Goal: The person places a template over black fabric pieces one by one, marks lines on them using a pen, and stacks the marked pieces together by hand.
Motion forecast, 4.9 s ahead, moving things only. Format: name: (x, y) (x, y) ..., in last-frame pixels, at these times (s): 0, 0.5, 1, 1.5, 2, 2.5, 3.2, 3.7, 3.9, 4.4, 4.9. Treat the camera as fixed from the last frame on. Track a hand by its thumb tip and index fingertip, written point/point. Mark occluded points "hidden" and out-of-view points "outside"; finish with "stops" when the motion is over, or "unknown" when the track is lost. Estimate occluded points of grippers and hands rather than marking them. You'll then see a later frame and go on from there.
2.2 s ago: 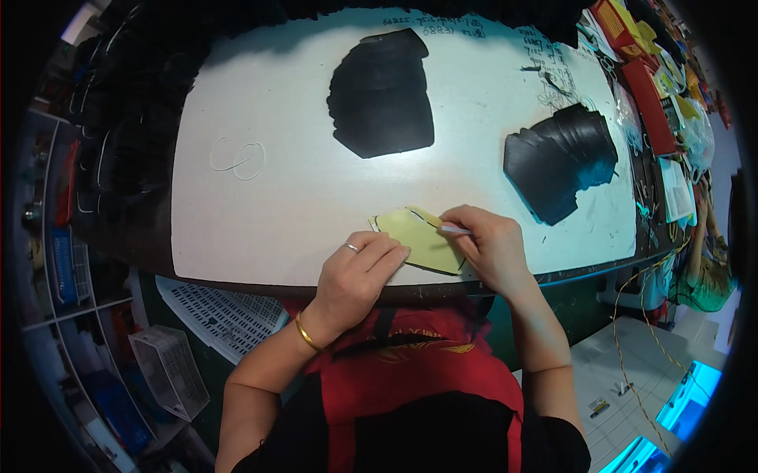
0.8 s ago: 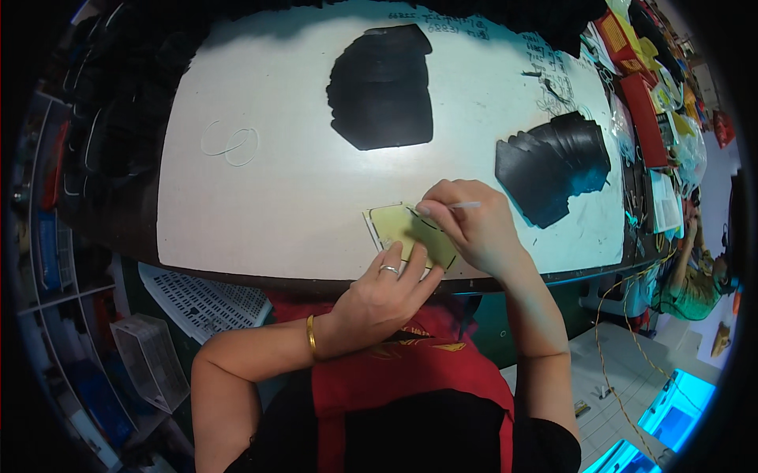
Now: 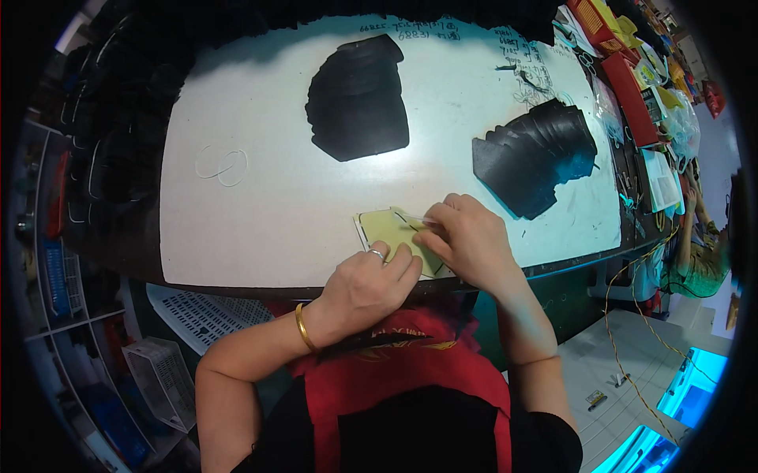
yellow-green template: (400, 236) (426, 223) (401, 234) (403, 235) (400, 235) (403, 235) (487, 184) (400, 234) stops
white marking pen: (429, 221) (475, 214) (432, 223) (499, 196) (429, 193) (464, 294) (543, 209) (438, 220) (452, 210) (454, 203) (431, 188)
black fabric piece: (360, 125) (392, 241) (408, 261) hidden hidden hidden hidden (511, 170) stops
black fabric piece: hidden (360, 116) (360, 116) (360, 116) (360, 116) (360, 116) (406, 214) (409, 260) (411, 258) hidden hidden
left hand: (392, 273)/(407, 256) (378, 269)/(384, 254) (374, 263)/(384, 246) (387, 279)/(404, 249) (405, 283)/(418, 257) (404, 279)/(422, 255) (377, 241)/(386, 224) (376, 264)/(382, 248) (373, 266)/(389, 241) (398, 286)/(413, 252) (409, 289)/(421, 257)
right hand: (434, 219)/(437, 213) (460, 211)/(455, 205) (424, 223)/(425, 211) (460, 191)/(466, 190) (391, 200)/(403, 197) (438, 269)/(449, 270) (525, 184)/(518, 182) (427, 220)/(425, 212) (435, 221)/(436, 210) (422, 202)/(429, 207) (396, 198)/(405, 199)

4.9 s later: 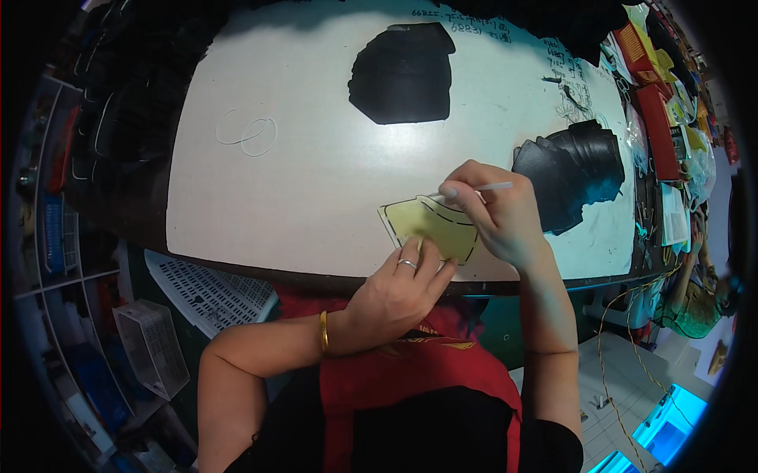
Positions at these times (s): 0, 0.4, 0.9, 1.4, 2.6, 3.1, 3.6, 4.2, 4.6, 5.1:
yellow-green template: (429, 228) (427, 229) (428, 230) (439, 225) (428, 236) (402, 220) (424, 238) (429, 237) (510, 183) (431, 227)
white marking pen: (471, 189) (521, 230) (499, 228) (478, 227) (476, 249) (438, 222) (467, 213) (505, 216) (551, 198) (474, 222)
black fabric piece: hidden hidden hidden (419, 196) (544, 186) (544, 186) (544, 186) (544, 186) hidden hidden
black fabric piece: (400, 93) (400, 93) (400, 93) (400, 93) (444, 272) hidden hidden hidden (512, 219) (528, 176)
black fabric piece: hidden hidden hidden hidden (402, 90) (402, 90) (402, 90) (402, 90) (402, 90) (435, 259)
left hand: (430, 287)/(446, 256) (426, 282)/(448, 258) (424, 279)/(448, 258) (418, 249)/(437, 237) (400, 268)/(429, 245) (424, 293)/(439, 260) (429, 293)/(450, 271) (422, 282)/(446, 264) (422, 185)/(435, 162) (401, 254)/(409, 241)
right hand: (435, 194)/(442, 196) (489, 215)/(500, 219) (480, 239)/(492, 253) (484, 220)/(488, 210) (466, 240)/(472, 220) (414, 226)/(425, 226) (446, 208)/(458, 215) (493, 232)/(491, 229) (533, 197)/(536, 194) (459, 217)/(458, 209)

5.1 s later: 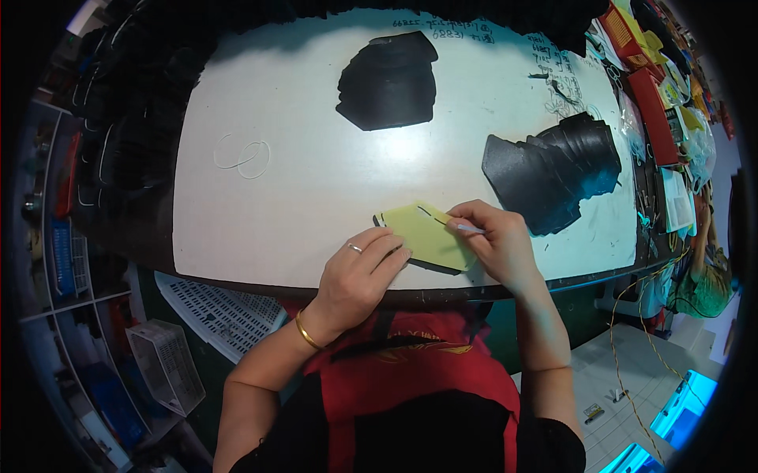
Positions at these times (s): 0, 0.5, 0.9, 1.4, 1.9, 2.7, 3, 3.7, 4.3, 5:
yellow-green template: (426, 236) (419, 237) (401, 228) (423, 239) (423, 240) (516, 180) (448, 224) (417, 237) (403, 237) (416, 244)
white marking pen: (469, 228) (477, 227) (451, 218) (503, 227) (519, 237) (556, 192) (506, 233) (468, 225) (435, 213) (476, 222)
black fabric piece: (431, 267) (438, 270) hidden hidden hidden (507, 209) (520, 179) stops
black fabric piece: (385, 102) (385, 102) (385, 102) (385, 102) (385, 102) (390, 97) (414, 247) (430, 270) (381, 238) (372, 230)
left hand: (398, 264)/(405, 251) (392, 268)/(415, 245) (417, 289)/(432, 257) (426, 286)/(449, 260) (422, 286)/(446, 264) (399, 159)/(406, 135) (391, 271)/(405, 255) (384, 267)/(409, 248) (413, 293)/(426, 264) (396, 281)/(416, 260)
right hand: (453, 224)/(453, 216) (462, 238)/(469, 215) (416, 227)/(428, 223) (468, 220)/(479, 224) (477, 225)/(491, 232) (545, 189)/(550, 184) (494, 212)/(490, 206) (455, 241)/(460, 213) (404, 218)/(410, 224) (461, 225)/(461, 223)

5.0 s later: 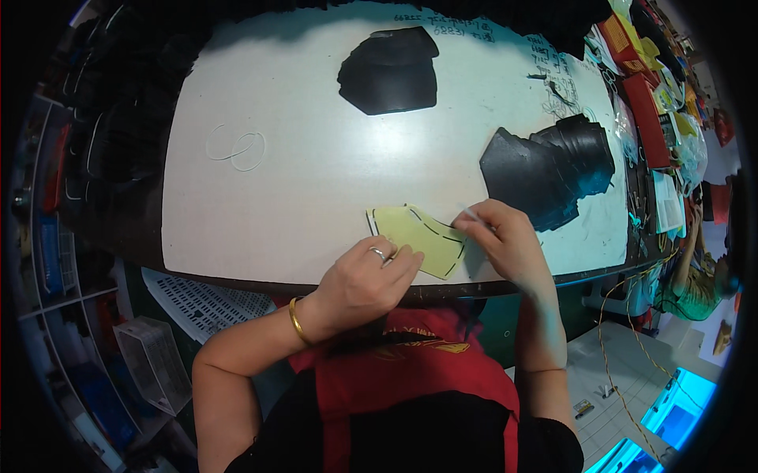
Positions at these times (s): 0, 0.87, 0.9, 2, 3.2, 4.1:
yellow-green template: (417, 239) (405, 236) (406, 234) (392, 237) (419, 234) (416, 233)
white marking pen: (477, 219) (430, 225) (431, 223) (380, 219) hidden (449, 221)
black fabric piece: (373, 223) hidden hidden hidden hidden (524, 183)
black fabric piece: (388, 88) (388, 88) (388, 88) (388, 88) (388, 88) (423, 263)
left hand: (396, 276)/(417, 255) (384, 264)/(408, 249) (385, 263)/(411, 248) (425, 289)/(443, 265) (414, 273)/(434, 253) (391, 261)/(397, 245)
right hand: (463, 221)/(462, 219) (428, 235)/(434, 220) (429, 234)/(434, 220) (374, 224)/(389, 215) (465, 211)/(463, 209) (442, 222)/(439, 214)

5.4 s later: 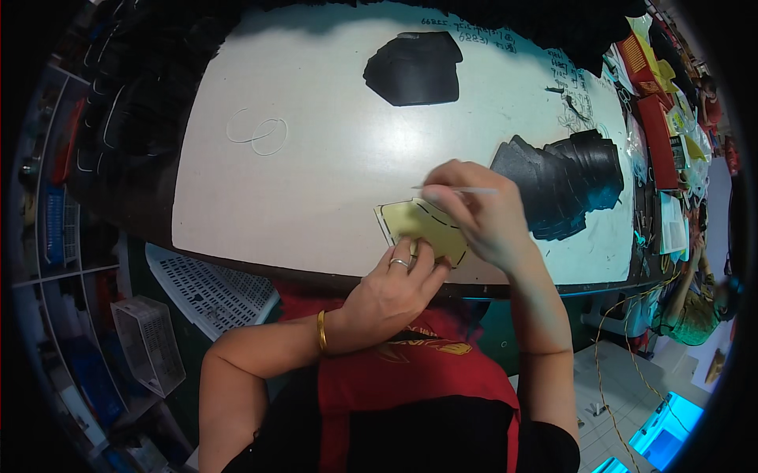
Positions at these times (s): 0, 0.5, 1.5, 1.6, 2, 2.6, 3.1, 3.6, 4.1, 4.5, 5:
yellow-green template: (420, 231) (419, 228) (421, 228) (422, 227) (475, 195) (426, 227) stops
white marking pen: (462, 190) (465, 226) (467, 287) (479, 273) (520, 221) (466, 220) (471, 222) (480, 195) (470, 189) (502, 237) (459, 215)
black fabric piece: hidden hidden hidden hidden (482, 236) (523, 178) stops
black fabric piece: (411, 79) (411, 79) (411, 79) (411, 79) (411, 79) (385, 208) (444, 253) hidden hidden hidden hidden
left hand: (422, 287)/(438, 256) (417, 283)/(439, 256) (415, 273)/(438, 252) (415, 270)/(437, 251) (428, 211)/(438, 195) (395, 257)/(404, 245) (390, 258)/(414, 232) (420, 280)/(438, 249) (425, 281)/(449, 257) (419, 278)/(444, 255) (420, 255)/(430, 245)
right hand: (420, 191)/(425, 189) (464, 241)/(478, 243) (459, 257)/(469, 267) (477, 244)/(478, 251) (501, 207)/(505, 198) (455, 219)/(454, 211) (458, 222)/(461, 205) (440, 202)/(450, 205) (439, 187)/(445, 190) (473, 226)/(488, 234) (466, 213)/(472, 205)

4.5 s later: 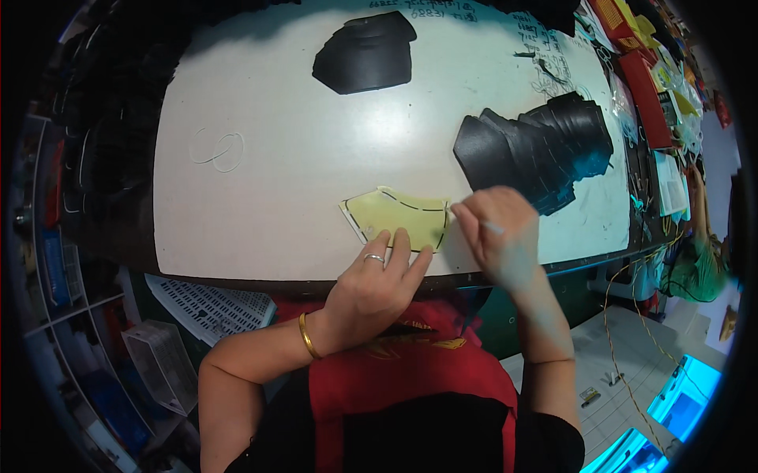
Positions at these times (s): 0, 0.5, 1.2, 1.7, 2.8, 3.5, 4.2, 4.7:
yellow-green template: (396, 219) (399, 217) (397, 231) (395, 234) (387, 233) (397, 236) (525, 161) (402, 226)
white marking pen: (483, 223) (437, 204) (449, 223) (439, 228) (408, 206) (498, 195) (559, 189) (446, 211)
black fabric piece: (361, 66) (361, 66) (406, 264) (405, 266) hidden hidden (501, 182) (499, 166)
black fabric piece: hidden hidden (366, 62) (366, 62) (366, 62) (366, 62) (383, 82) (346, 213)
left hand: (401, 274)/(425, 248) (399, 251)/(408, 239) (372, 264)/(376, 250) (369, 262)/(378, 248) (405, 291)/(418, 260) (397, 283)/(417, 261) (368, 131)/(371, 111) (369, 257)/(375, 242)
right hand: (450, 215)/(467, 222) (444, 201)/(449, 191) (430, 216)/(430, 210) (427, 226)/(429, 213) (364, 206)/(377, 194) (443, 261)/(454, 261) (558, 170)/(561, 166) (437, 214)/(430, 205)

